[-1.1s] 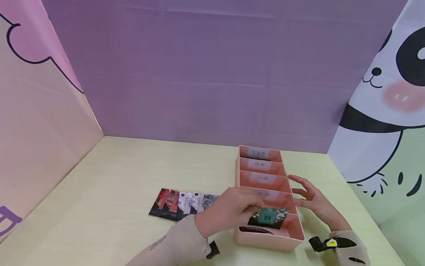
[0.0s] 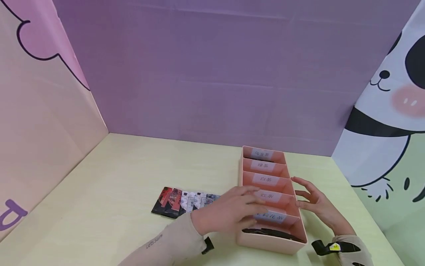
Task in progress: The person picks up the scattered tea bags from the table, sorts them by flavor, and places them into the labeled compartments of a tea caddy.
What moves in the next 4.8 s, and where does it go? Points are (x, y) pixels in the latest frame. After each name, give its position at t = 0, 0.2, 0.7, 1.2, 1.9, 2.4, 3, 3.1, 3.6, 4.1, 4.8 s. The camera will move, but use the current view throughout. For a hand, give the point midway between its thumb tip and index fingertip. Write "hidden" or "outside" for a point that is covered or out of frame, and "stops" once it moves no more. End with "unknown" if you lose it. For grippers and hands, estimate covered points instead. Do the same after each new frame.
red and black tea bag: (164, 201) (164, 201) (164, 201) (164, 201) (163, 204) (151, 201) (158, 179) (165, 176) (187, 171) (213, 177) (252, 180)
left hand: (254, 215) (230, 191) (169, 174) (163, 194) (157, 192) (145, 186) (148, 167) (155, 165) (174, 161) (199, 169) (234, 171)

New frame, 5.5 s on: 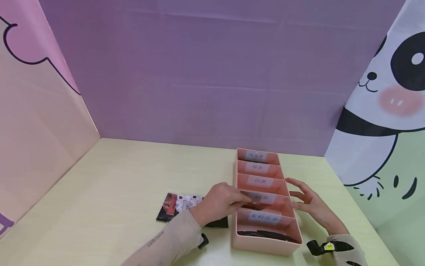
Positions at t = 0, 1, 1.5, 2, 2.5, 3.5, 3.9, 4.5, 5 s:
red and black tea bag: (169, 207) (169, 207) (169, 207) (169, 206) (161, 192) (224, 167) (256, 179) (273, 208) (271, 211)
left hand: (242, 201) (226, 195) (174, 198) (167, 197) (160, 177) (209, 159) (241, 171) (260, 202) (257, 211)

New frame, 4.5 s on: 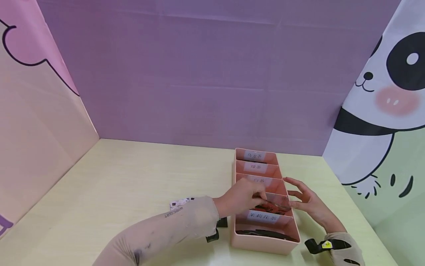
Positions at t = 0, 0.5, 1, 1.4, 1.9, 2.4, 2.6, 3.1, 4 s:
white and black tea bag: (178, 203) (178, 203) (178, 203) (178, 203) (182, 211) (175, 202) (172, 196) (175, 189) (224, 177)
left hand: (259, 201) (256, 210) (244, 199) (206, 186) (178, 208) (168, 194) (165, 187) (168, 179) (214, 169)

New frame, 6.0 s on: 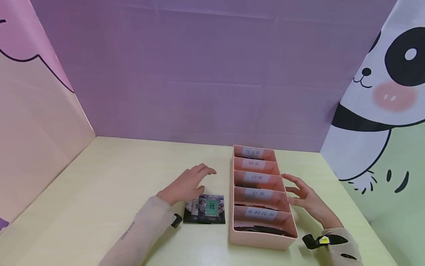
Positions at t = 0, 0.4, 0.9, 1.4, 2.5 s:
white and black tea bag: (193, 210) (193, 210) (191, 207) (187, 198) (217, 173)
left hand: (205, 179) (195, 194) (188, 197) (180, 184) (204, 162)

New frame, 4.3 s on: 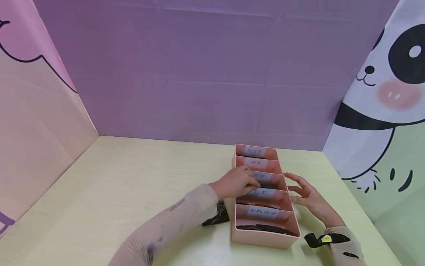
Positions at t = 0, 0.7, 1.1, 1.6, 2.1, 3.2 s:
purple and black tea bag with green label: (218, 214) (218, 214) (218, 214) (213, 206) (212, 201) (219, 163)
left hand: (251, 187) (220, 172) (205, 199) (203, 205) (202, 191) (209, 154)

